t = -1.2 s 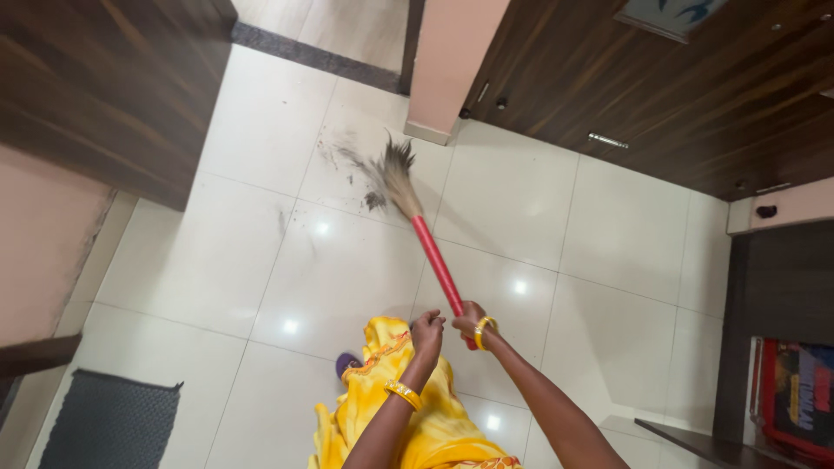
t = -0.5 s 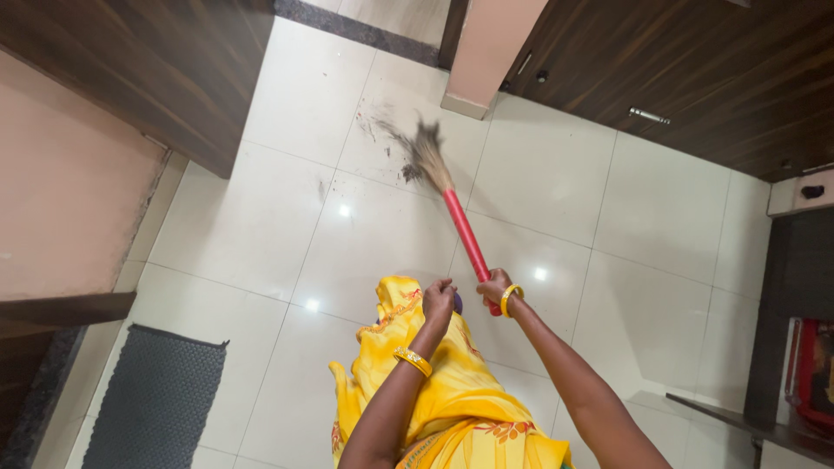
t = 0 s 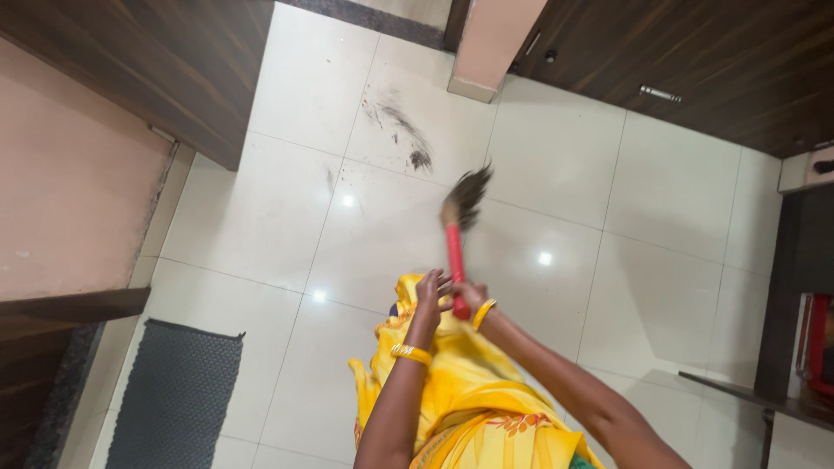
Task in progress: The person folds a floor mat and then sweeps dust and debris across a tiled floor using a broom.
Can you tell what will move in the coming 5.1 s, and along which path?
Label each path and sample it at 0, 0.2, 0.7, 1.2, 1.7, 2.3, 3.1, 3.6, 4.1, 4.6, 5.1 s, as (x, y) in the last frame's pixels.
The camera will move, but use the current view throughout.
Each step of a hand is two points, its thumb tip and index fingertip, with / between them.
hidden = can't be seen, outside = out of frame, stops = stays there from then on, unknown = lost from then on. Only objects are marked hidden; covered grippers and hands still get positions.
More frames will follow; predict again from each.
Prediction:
grass broom with red handle: (453, 240) (412, 228) (445, 178) (478, 153) (519, 156) (559, 187) (567, 136) (551, 145) (579, 227) (540, 108) (520, 30)
left hand: (435, 270)/(441, 270) (397, 283)/(401, 281) (427, 279)/(430, 277) (493, 234)/(491, 231) (537, 221)/(530, 217) (587, 269)/(578, 263) (609, 176)/(598, 173) (618, 161)/(600, 167) (636, 184)/(624, 187) (624, 129)/(611, 132) (613, 113)/(600, 117)
right hand: (450, 288)/(449, 287) (409, 283)/(411, 285) (454, 258)/(457, 257) (512, 216)/(514, 215) (543, 207)/(548, 205) (584, 228)/(587, 226) (602, 161)/(601, 159) (644, 155)/(633, 151) (658, 186)/(649, 180) (610, 102)/(608, 100) (570, 60)/(571, 55)

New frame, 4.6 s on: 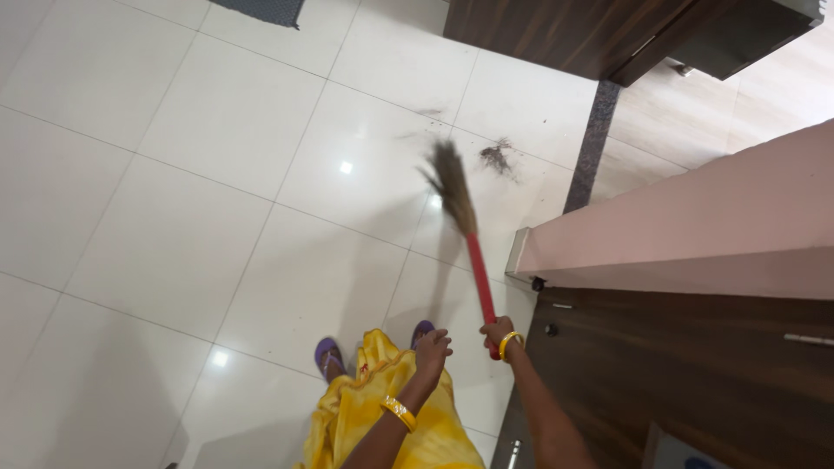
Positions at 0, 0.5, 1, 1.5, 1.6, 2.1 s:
grass broom with red handle: (473, 246) (552, 220) (522, 226) (507, 278) (519, 258) (506, 246)
left hand: (446, 336)/(446, 329) (466, 330)/(465, 323) (466, 324)/(466, 317) (468, 340)/(470, 334) (463, 339)/(465, 333) (470, 330)/(470, 322)
right hand: (478, 325)/(481, 327) (524, 279)/(529, 282) (494, 302)/(497, 303) (495, 359)/(500, 360) (503, 330)/(509, 333) (494, 302)/(496, 309)

